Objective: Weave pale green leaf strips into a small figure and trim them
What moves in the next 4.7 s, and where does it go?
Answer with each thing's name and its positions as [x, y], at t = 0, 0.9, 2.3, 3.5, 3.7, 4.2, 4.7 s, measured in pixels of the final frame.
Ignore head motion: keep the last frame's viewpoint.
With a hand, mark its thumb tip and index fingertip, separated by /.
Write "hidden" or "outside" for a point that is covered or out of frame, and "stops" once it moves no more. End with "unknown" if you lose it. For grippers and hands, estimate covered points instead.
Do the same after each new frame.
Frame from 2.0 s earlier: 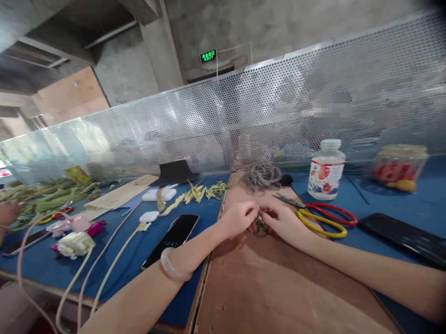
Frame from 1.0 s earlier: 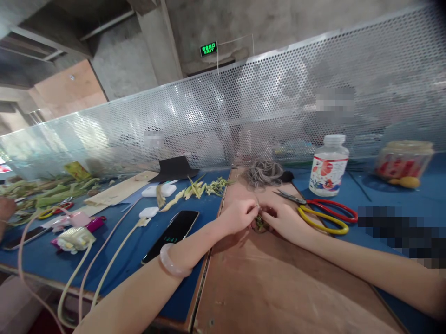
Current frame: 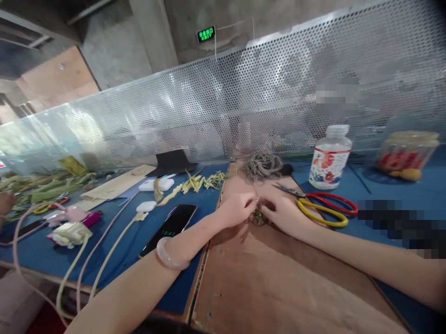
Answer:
right hand: [261, 206]/[257, 209] [262, 204]/[257, 209] [261, 199]/[254, 200] [262, 202]/[257, 203] [262, 203]/[258, 202] [264, 201]/[257, 205] [264, 203]/[260, 207]

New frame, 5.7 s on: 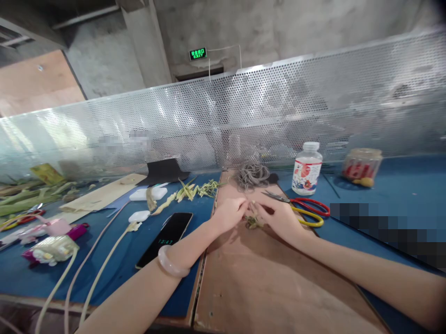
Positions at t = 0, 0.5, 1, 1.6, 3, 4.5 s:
small woven green leaf figure: [253, 223] [253, 223] [251, 210] [253, 208] [253, 202] [251, 198]
left hand: [250, 201]/[251, 211] [259, 215]/[254, 216] [255, 216]/[259, 206] [254, 202]/[258, 196] [253, 199]/[255, 193] [246, 191]/[259, 194]

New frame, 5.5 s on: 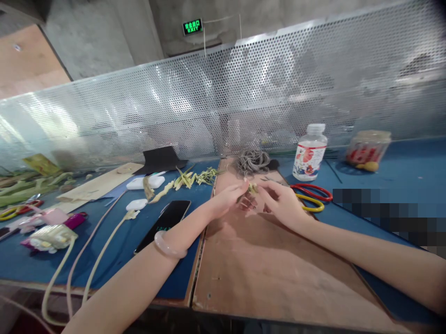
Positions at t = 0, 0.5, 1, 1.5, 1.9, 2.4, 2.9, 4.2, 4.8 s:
left hand: [249, 181]/[261, 194] [251, 184]/[258, 191] [251, 184]/[259, 191] [252, 185]/[259, 193] [253, 186]/[260, 193] [255, 192]/[255, 201] [257, 192]/[254, 199] [256, 190]/[253, 193] [258, 196]/[253, 199]
right hand: [259, 190]/[253, 189] [259, 190]/[253, 189] [259, 191]/[252, 189] [257, 192]/[250, 191] [257, 192]/[251, 193] [258, 196]/[254, 201] [257, 196]/[254, 200] [257, 195]/[251, 199] [258, 199]/[253, 203]

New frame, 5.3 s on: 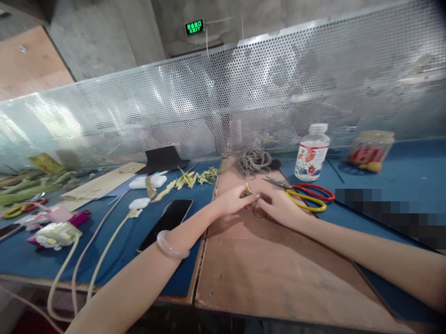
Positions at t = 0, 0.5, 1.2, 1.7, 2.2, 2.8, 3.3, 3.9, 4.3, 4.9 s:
left hand: [259, 197]/[254, 200] [260, 197]/[252, 201] [256, 194]/[253, 197] [256, 191]/[255, 194] [257, 193]/[256, 192] [256, 193]/[251, 188] [257, 194]/[254, 192] [257, 194]/[255, 195] [257, 193]/[254, 194] [256, 191]/[250, 189]
right hand: [260, 199]/[257, 205] [259, 201]/[256, 205] [260, 199]/[254, 202] [259, 195]/[253, 199] [260, 196]/[249, 194] [260, 196]/[252, 196] [259, 197]/[251, 198] [259, 199]/[254, 202] [259, 197]/[256, 203] [258, 193]/[252, 196]

